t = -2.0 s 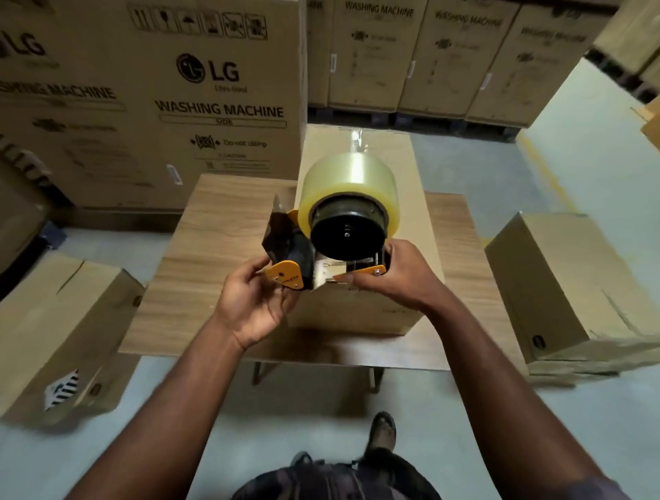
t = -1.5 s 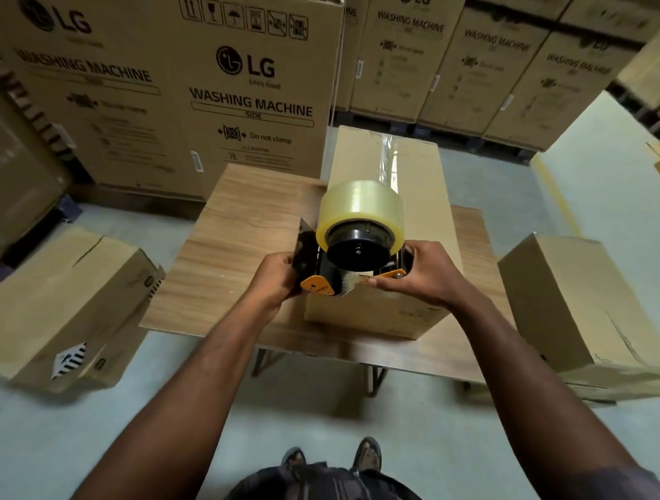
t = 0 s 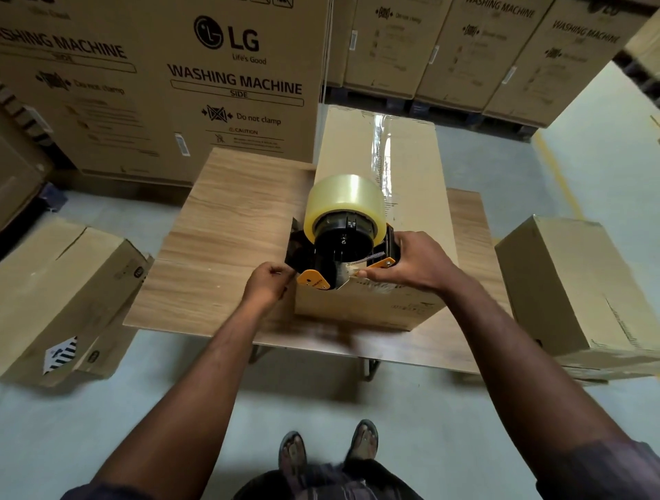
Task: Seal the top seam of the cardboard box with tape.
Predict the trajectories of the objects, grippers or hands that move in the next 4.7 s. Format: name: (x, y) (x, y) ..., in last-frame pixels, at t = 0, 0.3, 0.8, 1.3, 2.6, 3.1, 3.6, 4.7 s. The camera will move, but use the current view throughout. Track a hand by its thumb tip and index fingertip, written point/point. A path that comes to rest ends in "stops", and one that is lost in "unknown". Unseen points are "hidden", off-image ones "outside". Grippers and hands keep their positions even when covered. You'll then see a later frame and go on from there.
orange tape dispenser with clear tape roll: (341, 239) (340, 241) (332, 242) (397, 252) (475, 268) (506, 278) (514, 288) (488, 291)
left hand: (289, 268)/(291, 273) (298, 264)/(299, 251) (304, 254)/(305, 243) (304, 259)/(301, 251) (405, 311)/(411, 269) (435, 309)/(438, 265) (439, 312)/(452, 276) (467, 307)/(448, 278)
right hand: (356, 270)/(365, 253) (358, 270)/(372, 261) (360, 272)/(374, 261) (425, 283)/(432, 273) (478, 302)/(483, 293) (509, 312)/(519, 307) (525, 321)/(528, 311) (477, 304)/(475, 326)

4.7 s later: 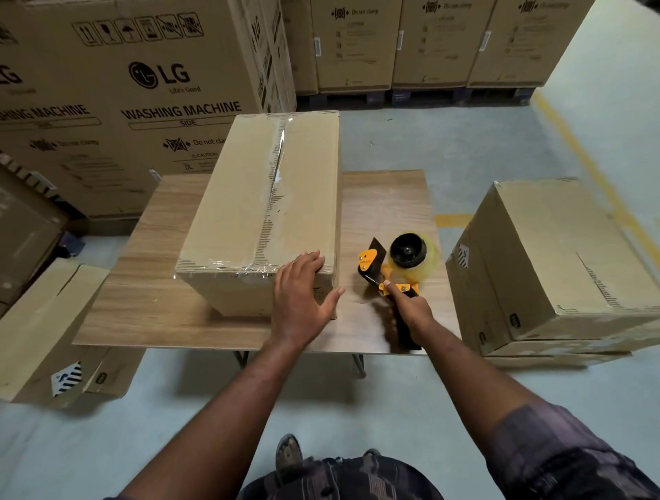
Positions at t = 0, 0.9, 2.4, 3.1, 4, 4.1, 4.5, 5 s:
left hand: (339, 286)/(322, 260) (322, 283)/(323, 263) (265, 277)/(263, 264) (212, 277)/(211, 260) (193, 284)/(163, 265) (197, 293)/(173, 270) (201, 307)/(180, 270) (207, 292)/(200, 247)
right hand: (386, 283)/(391, 306) (363, 256)/(380, 271) (289, 273)/(295, 268) (248, 278)/(261, 266) (163, 267)/(198, 261) (164, 272)/(199, 261) (191, 283)/(201, 261) (205, 294)/(216, 253)

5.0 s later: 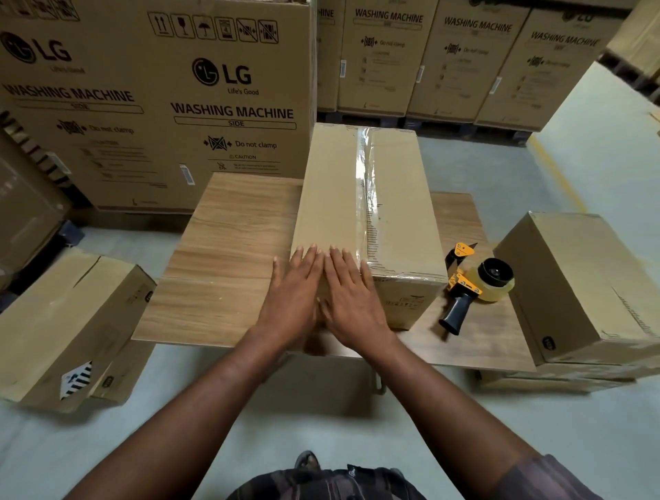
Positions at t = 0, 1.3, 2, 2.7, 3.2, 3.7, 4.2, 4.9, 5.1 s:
cardboard box with taped top seam: (367, 214) (329, 214) (315, 231) (330, 212) (333, 207) (347, 209) (348, 221) (356, 210) (357, 208)
left hand: (317, 292)/(317, 246) (324, 302)/(315, 257) (340, 283)/(338, 258) (312, 259)/(311, 228) (273, 261)/(245, 221) (286, 274)/(278, 250) (361, 292)/(368, 279) (354, 289)/(348, 256) (354, 292)/(353, 259)
right hand: (320, 294)/(330, 253) (385, 241)/(412, 224) (367, 309)/(359, 265) (409, 247)/(421, 212) (382, 266)/(406, 225) (345, 244)/(362, 216) (356, 235)/(372, 220) (386, 275)/(376, 243) (369, 290)/(362, 250)

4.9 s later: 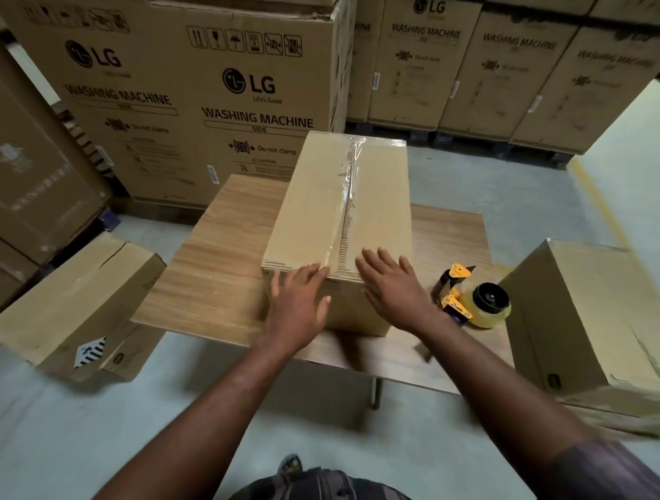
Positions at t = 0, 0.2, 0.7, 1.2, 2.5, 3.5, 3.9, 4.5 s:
orange tape dispenser with clear tape roll: (472, 301) (472, 301) (472, 301) (472, 301) (497, 253) (301, 238) (284, 244) (295, 234)
left hand: (328, 297)/(327, 265) (328, 300)/(331, 269) (325, 284)/(328, 266) (373, 306)/(382, 299) (456, 256)/(469, 266) (248, 255)/(261, 259) (243, 260)/(253, 263) (242, 256)/(246, 265)
right hand: (364, 287)/(359, 255) (345, 300)/(343, 260) (348, 289)/(353, 269) (424, 305)/(417, 279) (482, 261)/(467, 282) (298, 271)/(317, 248) (284, 273)/(311, 255) (299, 264)/(318, 253)

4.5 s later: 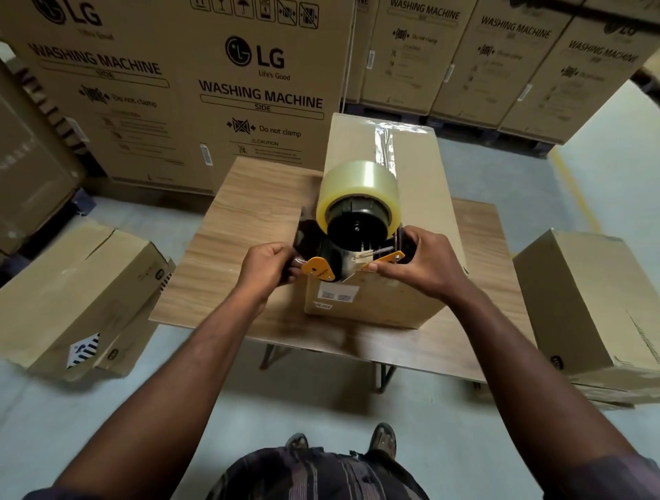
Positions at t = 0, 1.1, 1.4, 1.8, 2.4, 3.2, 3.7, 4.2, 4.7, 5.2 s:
orange tape dispenser with clear tape roll: (353, 229) (357, 233) (358, 236) (355, 239) (408, 247) (474, 268) (479, 262) (509, 278) (511, 290) (482, 286)
left hand: (293, 252)/(301, 262) (308, 262)/(312, 276) (310, 253)/(310, 246) (314, 264)/(313, 242) (331, 264)/(350, 250) (369, 291)/(364, 248) (419, 306)/(419, 261) (442, 302)/(438, 259) (452, 304)/(455, 267) (455, 305)/(452, 267)
right hand: (368, 263)/(390, 252) (375, 266)/(397, 254) (373, 269)/(388, 253) (374, 271)/(388, 260) (433, 283)/(441, 269) (489, 302)/(494, 287) (496, 298)/(518, 293) (523, 312)/(545, 306) (526, 324)/(534, 318) (509, 322)/(516, 316)

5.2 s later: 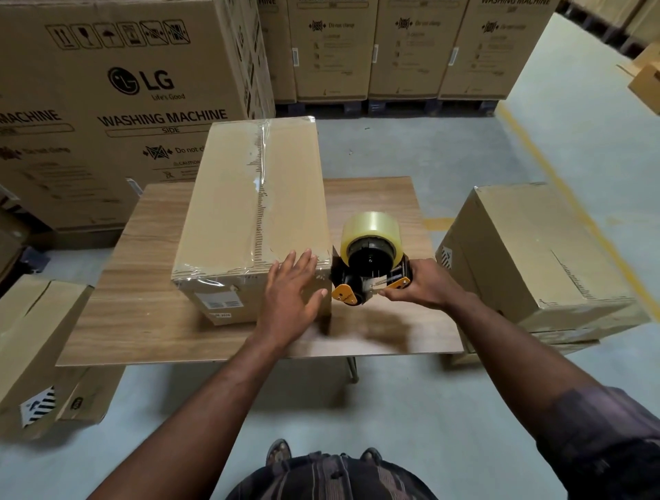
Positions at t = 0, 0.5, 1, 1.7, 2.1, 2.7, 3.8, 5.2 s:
orange tape dispenser with clear tape roll: (368, 262) (396, 258) (395, 265) stops
left hand: (323, 288)/(314, 252) (337, 283)/(313, 261) (326, 277)/(311, 259) (303, 264)/(311, 256) (293, 281)/(310, 258) (272, 286)/(268, 263) (175, 285)/(160, 271) (195, 291)/(187, 250)
right hand: (383, 293)/(393, 286) (385, 274)/(390, 298) (378, 264)/(372, 289) (310, 266)/(305, 244) (327, 278)/(310, 246) (291, 280)/(293, 267) (175, 281)/(198, 276) (197, 296)/(203, 256)

